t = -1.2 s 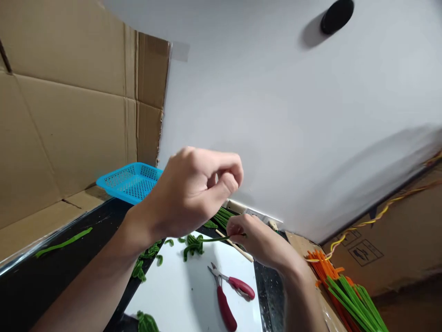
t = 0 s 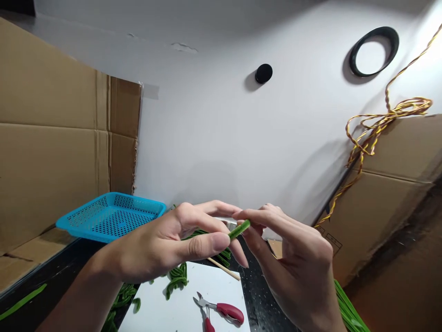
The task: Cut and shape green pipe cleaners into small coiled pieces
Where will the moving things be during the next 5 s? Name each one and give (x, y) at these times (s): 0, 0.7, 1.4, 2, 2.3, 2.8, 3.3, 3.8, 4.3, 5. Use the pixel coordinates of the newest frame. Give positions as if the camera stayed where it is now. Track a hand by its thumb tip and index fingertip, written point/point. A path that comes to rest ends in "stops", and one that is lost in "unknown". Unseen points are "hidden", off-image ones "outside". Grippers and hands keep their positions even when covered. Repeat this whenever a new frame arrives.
short green pipe cleaner: (239, 230) (234, 219) (229, 227) (219, 228) (218, 225) (214, 241) (214, 230) (226, 224) (220, 222) (222, 211)
left hand: (232, 239)/(246, 263) (242, 216)/(229, 248) (256, 242)/(247, 231) (235, 238)/(235, 234) (224, 223)/(224, 230) (207, 232)/(201, 236) (210, 215)/(205, 219) (223, 207)/(217, 204) (226, 210)/(227, 205) (219, 195)/(213, 197)
right hand: (244, 223)/(236, 224) (243, 212)/(235, 208) (246, 215)/(236, 208) (243, 213)/(237, 209) (231, 211)/(229, 212) (227, 248)/(229, 256) (224, 230)/(222, 240) (231, 202)/(242, 181) (202, 222)/(229, 184) (224, 211)/(223, 201)

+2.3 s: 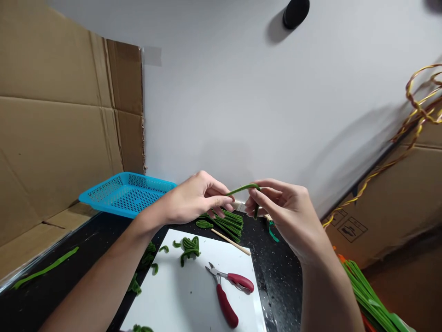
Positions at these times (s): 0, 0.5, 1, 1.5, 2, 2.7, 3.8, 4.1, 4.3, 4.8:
short green pipe cleaner: (249, 187) (227, 218) (228, 205) (248, 197) (240, 194) (240, 180) (241, 181) (241, 181) (240, 178) (243, 176)
left hand: (239, 201)/(238, 209) (219, 210)/(212, 214) (222, 194)/(217, 198) (237, 185)/(230, 182) (240, 188)/(241, 182) (233, 171)/(226, 174) (232, 176)/(230, 175) (231, 176)/(229, 175) (231, 171)/(229, 170) (236, 168)/(233, 167)
right hand: (247, 188)/(244, 190) (239, 226)/(241, 234) (236, 209)/(234, 219) (247, 180)/(259, 157) (214, 199)/(243, 161) (239, 188)/(237, 178) (253, 186)/(252, 181) (256, 185)/(255, 182) (257, 183)/(255, 181) (262, 181)/(261, 177)

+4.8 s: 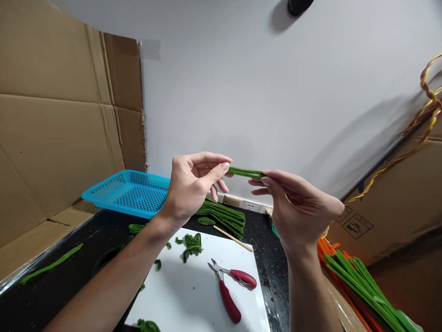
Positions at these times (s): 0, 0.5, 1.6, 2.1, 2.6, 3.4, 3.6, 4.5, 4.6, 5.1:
short green pipe cleaner: (245, 172) (244, 172) (244, 176) (244, 179) (209, 171) (177, 227) (166, 247) (169, 250) (177, 237) (209, 191)
left hand: (238, 164)/(234, 164) (236, 165)/(234, 165) (239, 168)/(235, 168) (249, 178)/(251, 177) (207, 177)/(209, 176) (182, 166)/(185, 166) (183, 170)/(185, 170) (186, 176)/(186, 178) (189, 183)/(189, 179) (213, 198)/(204, 198)
right hand: (265, 177)/(264, 173) (264, 175)/(263, 172) (260, 178)/(259, 179) (250, 180)/(250, 177) unknown

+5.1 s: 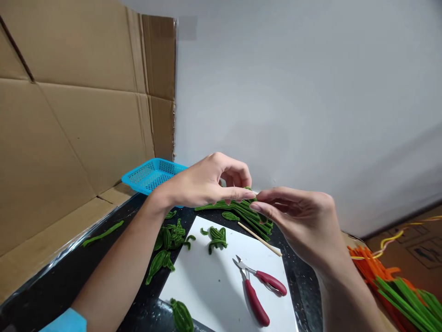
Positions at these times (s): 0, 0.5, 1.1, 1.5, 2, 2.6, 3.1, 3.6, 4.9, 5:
short green pipe cleaner: (251, 193) (259, 181) (279, 192) (259, 172) (242, 157) (234, 176) (224, 164) (237, 161) (270, 189) (272, 193)
red-handled cutting pliers: (257, 284) (257, 284) (257, 284) (257, 284) (257, 284) (258, 262) (333, 197) (308, 202) (328, 211) (330, 208)
left hand: (259, 202)/(245, 199) (272, 197)/(257, 200) (281, 198)/(271, 187) (271, 171)/(255, 172) (238, 155)/(240, 157) (237, 161)/(240, 161) (254, 158)/(254, 157) (278, 159)/(258, 165) (301, 171)/(283, 175) (299, 172)/(286, 177)
right hand: (250, 210)/(255, 210) (260, 187)/(261, 192) (287, 177)/(285, 182) (273, 190)/(268, 207) (251, 280)/(248, 264) (249, 255)/(251, 249) (351, 186)/(342, 170) (318, 178)/(296, 172) (295, 194)/(317, 222) (299, 191)/(315, 220)

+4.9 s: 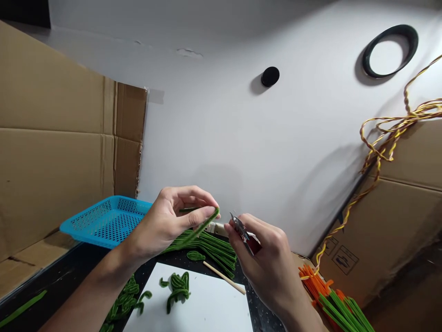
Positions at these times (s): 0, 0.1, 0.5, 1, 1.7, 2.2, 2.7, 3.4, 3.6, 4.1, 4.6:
short green pipe cleaner: (204, 224) (206, 227) (209, 229) (210, 222) (228, 222) (233, 233) (237, 244) (239, 260) (239, 261) (240, 262) (232, 260)
red-handled cutting pliers: (246, 236) (246, 234) (246, 232) (254, 232) (255, 247) (257, 259) (262, 265) (269, 274) (270, 273) hidden hidden
left hand: (221, 209)/(215, 211) (221, 210)/(218, 212) (225, 215)/(222, 219) (223, 203)/(222, 203) (231, 213)/(227, 220) (234, 230)/(238, 238) (235, 238)/(244, 244) (237, 250)/(259, 257) (237, 250)/(259, 263) (236, 244)/(259, 259) (225, 244)/(230, 263)
right hand: (229, 225)/(245, 247) (230, 222)/(244, 245) (226, 220)/(240, 239) (243, 217)/(260, 248) (223, 233)/(248, 254) (217, 265)/(249, 278) (221, 274)/(240, 285) (219, 295)/(235, 301) (216, 287)/(242, 295) (241, 251)/(254, 276) (247, 264)/(256, 280)

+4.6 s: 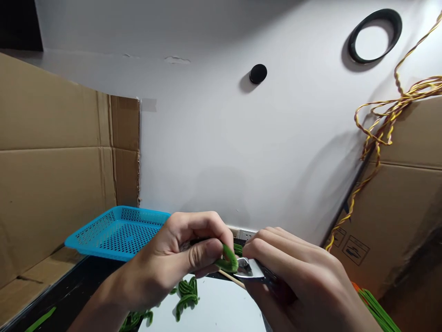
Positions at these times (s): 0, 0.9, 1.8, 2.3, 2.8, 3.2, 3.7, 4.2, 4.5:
short green pipe cleaner: (229, 260) (227, 257) (220, 248) (217, 243) (221, 254) (221, 257) (218, 260) (212, 265) (219, 254)
red-handled cutting pliers: (262, 275) (252, 276) (253, 270) (254, 267) (254, 271) (254, 272) (251, 274) (242, 279) (245, 266)
left hand: (221, 244)/(228, 263) (225, 240)/(221, 267) (222, 237)/(214, 259) (216, 229)/(210, 253) (220, 235)/(221, 262) (217, 236)/(222, 264) (214, 239)/(220, 266) (209, 242)/(210, 272) (217, 243)/(224, 265)
right hand: (248, 263)/(257, 279) (234, 281)/(216, 260) unknown

